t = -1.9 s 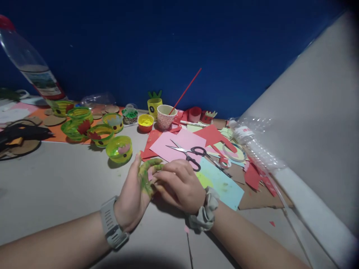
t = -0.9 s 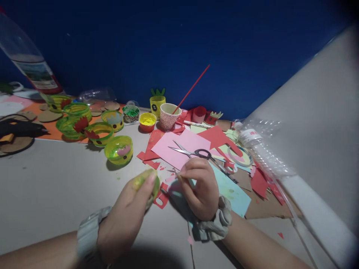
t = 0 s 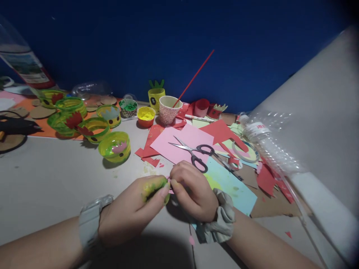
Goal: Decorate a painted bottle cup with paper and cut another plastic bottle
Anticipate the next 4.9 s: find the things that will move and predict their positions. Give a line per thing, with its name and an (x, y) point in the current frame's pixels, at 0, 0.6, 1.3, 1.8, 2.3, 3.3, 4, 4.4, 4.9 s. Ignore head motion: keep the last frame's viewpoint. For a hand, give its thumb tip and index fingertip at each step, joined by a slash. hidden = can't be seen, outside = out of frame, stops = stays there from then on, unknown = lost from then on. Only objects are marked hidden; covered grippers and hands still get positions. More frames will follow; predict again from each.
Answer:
black-handled scissors: (192, 151) (192, 151) (192, 153) (208, 141) (205, 134) (178, 195) (177, 190) (176, 188) (175, 188)
small pink paper piece with a black eye: (170, 185) (171, 180) (163, 169) (161, 165) (160, 164) (164, 176) (166, 177) (166, 175) (165, 174)
left hand: (168, 187)/(169, 202) (169, 183)/(170, 194) (160, 171)/(163, 183) (159, 168)/(167, 170) (158, 166)/(164, 172) (161, 179)/(164, 187) (164, 178)/(165, 190) (163, 176)/(164, 188) (163, 175)/(161, 189)
right hand: (174, 184)/(174, 191) (177, 178)/(178, 186) (204, 156)/(204, 150) (206, 151)/(207, 150) (210, 143)/(198, 146) (176, 230)/(176, 205) (178, 222)/(178, 205) (176, 222)/(176, 206) (174, 217)/(176, 206)

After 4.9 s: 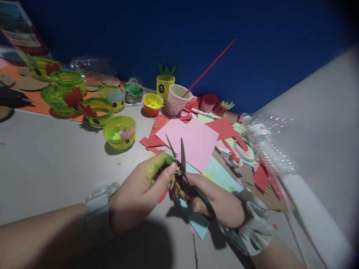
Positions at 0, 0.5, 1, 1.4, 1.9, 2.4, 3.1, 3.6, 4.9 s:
right hand: (190, 207)/(184, 197) (192, 206)/(182, 198) (185, 205)/(186, 199) (183, 207)/(186, 199) (191, 206)/(185, 199) (190, 207)/(187, 199) (187, 203)/(190, 198) (186, 203)/(192, 198) (182, 198)/(194, 194)

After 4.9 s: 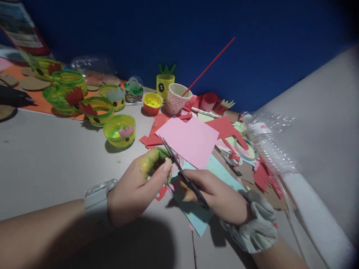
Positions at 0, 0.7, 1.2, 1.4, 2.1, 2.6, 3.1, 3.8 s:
black-handled scissors: (182, 173) (182, 172) (181, 173) (181, 173) (182, 172) (181, 172) (181, 172) (199, 164)
small pink paper piece with a black eye: (171, 160) (170, 159) (170, 160) (171, 161) (171, 162) (171, 162) (172, 160) (173, 167)
left hand: (169, 162)/(167, 173) (170, 162)/(173, 167) (168, 161)/(173, 165) (169, 163)/(173, 168) (171, 163)/(172, 170) (171, 161)/(172, 169) (171, 161)/(174, 166) (171, 168)/(169, 179)
right hand: (180, 195)/(193, 192) (180, 194)/(195, 192) (180, 196)/(191, 193) (181, 198)/(189, 193) (183, 199)/(188, 194) (180, 198)/(190, 194) (185, 198)/(182, 198) (182, 181)/(183, 178)

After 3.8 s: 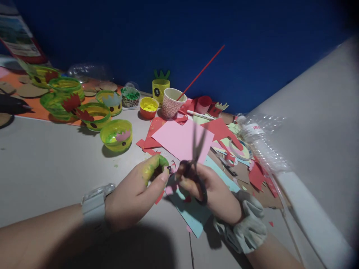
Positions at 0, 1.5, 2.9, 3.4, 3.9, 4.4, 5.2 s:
black-handled scissors: (194, 166) (174, 177) (176, 177) (176, 176) (175, 180) stops
left hand: (167, 170)/(165, 181) (163, 164)/(164, 175) (162, 177)/(159, 165) (161, 177)/(159, 166) (160, 177)/(157, 167) (158, 176)/(156, 166) (160, 171)/(156, 165)
right hand: (177, 182)/(179, 180) (172, 194)/(172, 198) (171, 193)/(167, 198) (174, 191)/(169, 199) (174, 199)/(177, 201) (176, 203)/(173, 200) (180, 200)/(185, 196)

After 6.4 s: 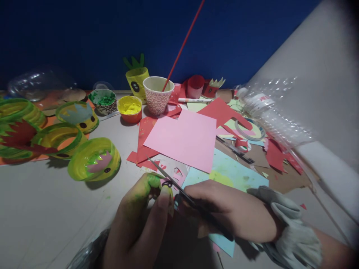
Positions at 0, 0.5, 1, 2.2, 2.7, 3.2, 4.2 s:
small pink paper piece with a black eye: (167, 185) (169, 186) (170, 186) (174, 182) stops
left hand: (159, 194)/(155, 188) (158, 194)/(154, 185) (161, 194)/(157, 185) (167, 197)/(163, 183) (168, 197)/(167, 184) stops
right hand: (194, 225)/(200, 220) (192, 222)/(200, 220) (192, 225)/(193, 223) (193, 216)/(197, 217) (192, 213)/(201, 215) (197, 214)/(200, 214) (195, 213)/(197, 217)

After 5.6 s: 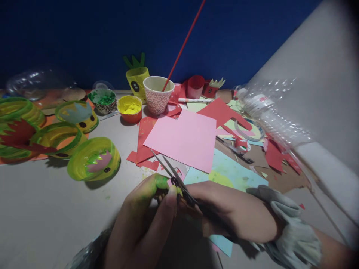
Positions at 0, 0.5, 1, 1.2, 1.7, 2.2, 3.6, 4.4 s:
black-handled scissors: (187, 195) (187, 195) (188, 195) (188, 195) (188, 195) (188, 193) (211, 179) (197, 188)
small pink paper piece with a black eye: (173, 183) (173, 183) (173, 183) (173, 184) (174, 183) (174, 183) (184, 198) (174, 190)
left hand: (168, 200)/(162, 186) (166, 200)/(164, 186) (168, 197)/(167, 185) (169, 198)/(169, 186) (169, 198)/(169, 185) (170, 199)/(173, 190) (181, 198)/(182, 207) (165, 188)/(173, 196)

